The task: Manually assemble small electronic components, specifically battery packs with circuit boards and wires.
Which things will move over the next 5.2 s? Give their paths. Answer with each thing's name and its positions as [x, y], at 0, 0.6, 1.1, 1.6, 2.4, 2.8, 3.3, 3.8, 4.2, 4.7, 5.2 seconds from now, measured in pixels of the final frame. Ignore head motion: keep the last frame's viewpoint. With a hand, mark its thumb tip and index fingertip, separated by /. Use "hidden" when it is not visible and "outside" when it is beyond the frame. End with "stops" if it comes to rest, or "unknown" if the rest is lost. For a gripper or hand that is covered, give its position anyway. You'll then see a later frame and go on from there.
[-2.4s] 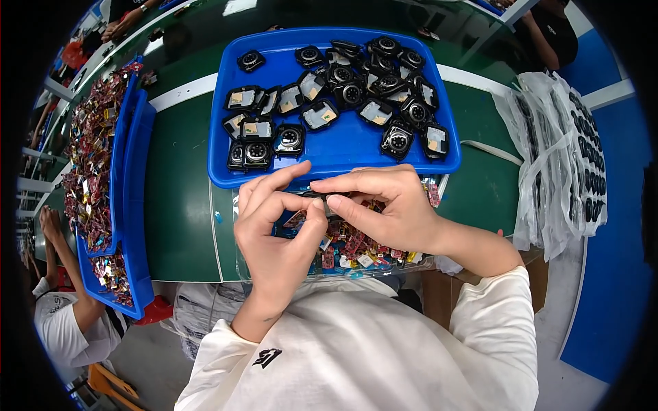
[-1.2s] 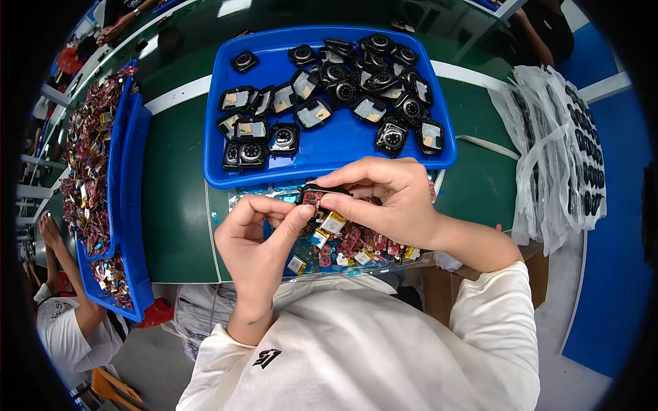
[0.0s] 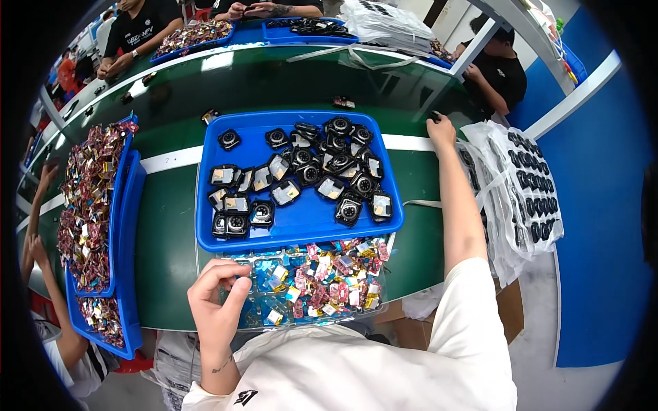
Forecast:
black smartwatch case: [435, 116] [395, 136] stops
red circuit board with battery: hidden hidden [309, 286] [303, 272] [320, 266] [311, 266] [316, 278] [310, 278] [305, 282] [283, 289] [285, 290]
left hand: [248, 277]/[245, 268] [271, 282]/[271, 270] [278, 315]/[273, 306] [280, 287]/[270, 279] [325, 291]/[306, 272] [305, 279]/[301, 271] [311, 291]/[307, 280] [304, 295]/[300, 285] [308, 285]/[297, 277] [305, 290]/[298, 281] [304, 291]/[300, 283]
right hand: [430, 119]/[436, 113] [366, 173]/[364, 159] [313, 292]/[306, 283] [311, 269]/[308, 259] [318, 252]/[319, 233] [316, 261]/[302, 231] [318, 280]/[311, 268] [319, 277]/[321, 267] [319, 280]/[319, 269] [321, 274]/[319, 267] [324, 284]/[323, 281]

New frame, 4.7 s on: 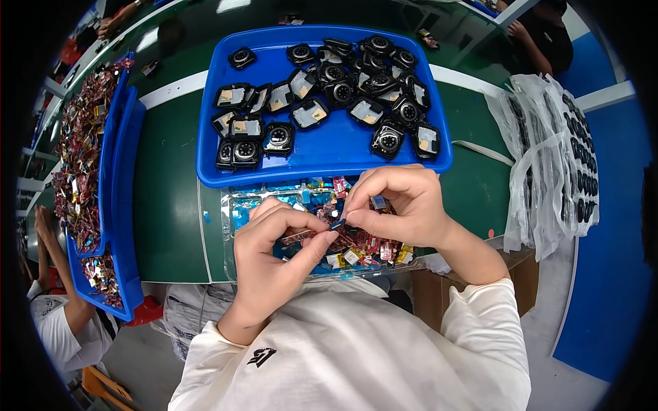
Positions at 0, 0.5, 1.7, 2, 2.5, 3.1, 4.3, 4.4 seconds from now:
red circuit board with battery: [300, 236] [304, 237] [308, 236] [305, 229] [312, 209] [314, 210] [346, 202] [346, 203]
black smartwatch case: [387, 141] [387, 141] [379, 138] [375, 146] [338, 195] [339, 190] [357, 200] [356, 200]
left hand: [328, 238]/[320, 227] [326, 239]/[323, 229] [327, 242]/[322, 237] [327, 230]/[323, 226] [323, 197]/[321, 195] [328, 197]/[325, 191] [333, 208]/[312, 202] [332, 209]/[312, 203]
right hand: [350, 219]/[349, 210] [354, 233]/[352, 229] [399, 146]/[381, 121] [380, 139]/[371, 131] [341, 206]/[322, 176] [345, 194]/[332, 179] [352, 210]/[349, 183] [350, 210]/[346, 185]

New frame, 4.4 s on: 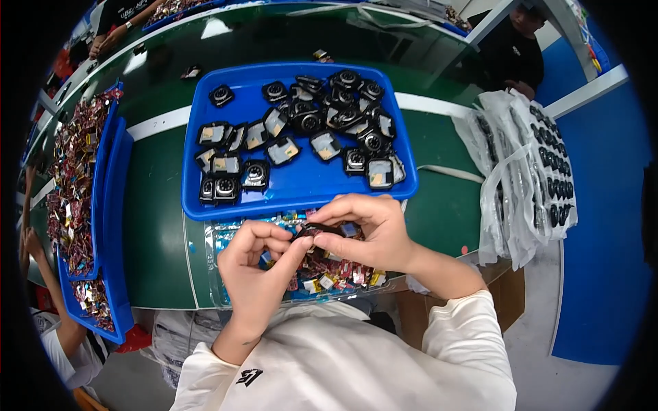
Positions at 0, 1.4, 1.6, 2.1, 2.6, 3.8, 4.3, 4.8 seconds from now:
red circuit board with battery: [314, 233] [416, 91] stops
black smartwatch case: [322, 230] [416, 88] stops
red circuit board with battery: hidden [312, 218] [311, 220] [306, 239] [301, 244] [294, 258] [264, 260] [244, 250]
left hand: [306, 238]/[287, 233] [280, 253]/[267, 261] [283, 249]/[277, 248] [297, 249]/[296, 228] [294, 255]/[287, 246] [316, 264]/[311, 257] [273, 268]/[269, 260] [267, 249]/[269, 240]
right hand: [322, 239]/[317, 216] [340, 218]/[327, 216] [327, 222]/[323, 217] [322, 237]/[297, 208] [319, 245]/[306, 222] [326, 250]/[329, 255] [328, 227]/[312, 220] [305, 93]/[298, 81]

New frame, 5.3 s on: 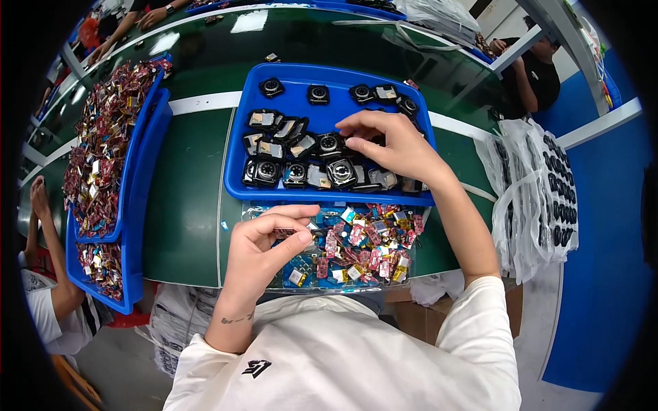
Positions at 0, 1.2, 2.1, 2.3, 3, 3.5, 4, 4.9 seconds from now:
red circuit board with battery: [287, 233] [271, 203] [305, 197] [308, 199] [305, 195] hidden hidden hidden
black smartwatch case: hidden [323, 187] [344, 172] [343, 173] [327, 190] [365, 232] [373, 252] [359, 251]
left hand: [310, 238]/[312, 232] [298, 197]/[297, 193] [303, 210]/[297, 203] [307, 214]/[307, 212] [304, 206]/[294, 204] [279, 210]/[260, 174] [301, 219]/[295, 198] [284, 212]/[284, 197]
right hand: [354, 139]/[347, 127] [316, 196]/[305, 174] [322, 178]/[325, 163] [323, 182]/[317, 161] [319, 198]/[314, 177] [382, 211]/[352, 219] [403, 226]/[385, 239] [389, 228]/[363, 241]

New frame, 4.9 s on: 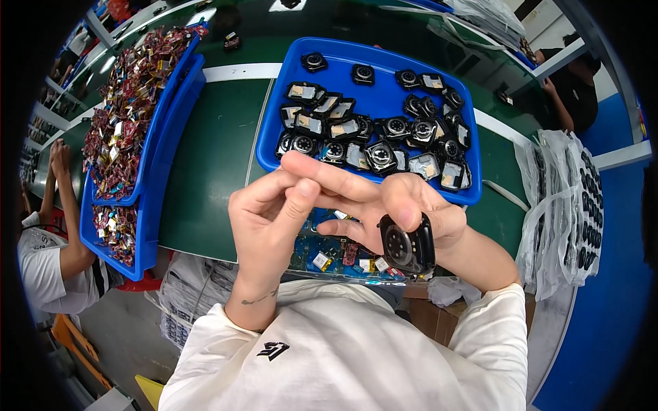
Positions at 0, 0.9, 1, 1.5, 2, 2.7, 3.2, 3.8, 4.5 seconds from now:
red circuit board with battery: hidden hidden hidden hidden [490, 94] hidden hidden hidden [518, 113]
black smartwatch case: [406, 244] [399, 240] [398, 237] [394, 229] [486, 81] [531, 128] [529, 124] [523, 113] [523, 113]
left hand: [318, 191]/[320, 174] [313, 184]/[322, 182] [309, 179]/[323, 180] [322, 199]/[323, 184] [201, 169]/[204, 158] [222, 173]/[224, 167] [228, 165]/[231, 156] [244, 200]/[232, 178] [241, 218]/[232, 179]
right hand: [436, 221]/[406, 232] [426, 216]/[399, 227] [425, 214]/[397, 224] [411, 210]/[378, 220] [493, 86]/[491, 82] [529, 121]/[531, 127] [517, 108]/[524, 109] [485, 223]/[491, 215] [486, 225]/[492, 215]

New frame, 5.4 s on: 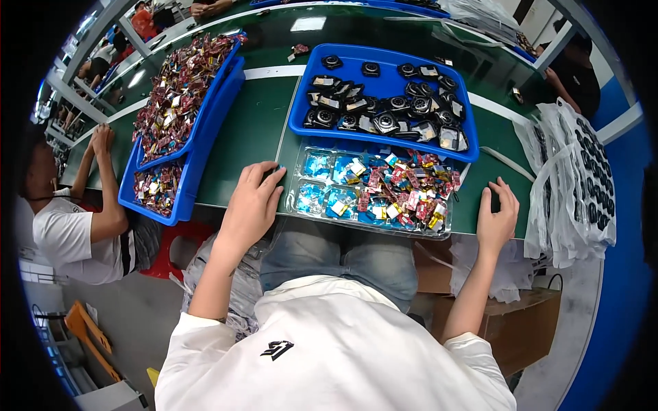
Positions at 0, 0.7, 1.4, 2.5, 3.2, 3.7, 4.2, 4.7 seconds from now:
red circuit board with battery: hidden hidden [375, 180] [396, 175] [393, 158] [364, 149] [372, 150] [382, 168]
small blue film scrap: [279, 167] [264, 211] hidden hidden hidden hidden hidden hidden
left hand: [278, 192]/[282, 170] [261, 226]/[266, 220] [285, 193]/[284, 188] [371, 146]/[392, 118] [383, 169]/[370, 143] [361, 156]/[356, 144] [364, 171]/[374, 143] [369, 171]/[372, 162]
right hand: [488, 192]/[492, 186] [490, 198]/[490, 192] [491, 200]/[492, 194] [406, 174]/[402, 165] [398, 158]/[400, 145] [387, 177]/[386, 142] [389, 164]/[388, 150] [383, 176]/[393, 161]

